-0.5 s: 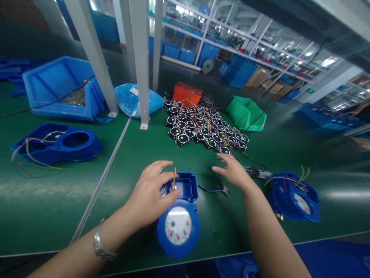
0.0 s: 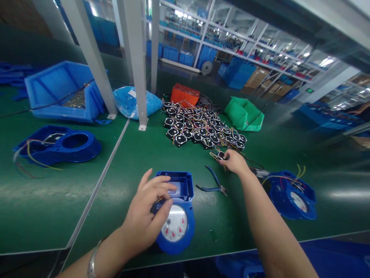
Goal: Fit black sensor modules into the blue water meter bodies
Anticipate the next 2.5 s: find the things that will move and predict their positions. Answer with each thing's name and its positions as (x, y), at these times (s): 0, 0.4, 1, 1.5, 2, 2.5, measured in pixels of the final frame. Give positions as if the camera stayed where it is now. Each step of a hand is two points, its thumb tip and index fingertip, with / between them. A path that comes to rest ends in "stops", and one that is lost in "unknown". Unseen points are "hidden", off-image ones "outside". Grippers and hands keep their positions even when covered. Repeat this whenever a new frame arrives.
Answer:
black sensor module with wires: (221, 157) (232, 154) (188, 178) (182, 181) (178, 184) (174, 189)
left hand: (167, 199)/(170, 199) (169, 193)/(168, 183) (176, 185)/(171, 181) (161, 201)/(156, 207) (157, 199)/(150, 189) (157, 198)/(156, 194)
right hand: (221, 161)/(225, 157) (222, 158)/(226, 155) (186, 188)/(189, 177) (185, 191)/(182, 178) (183, 193)/(175, 182) (190, 188)/(184, 179)

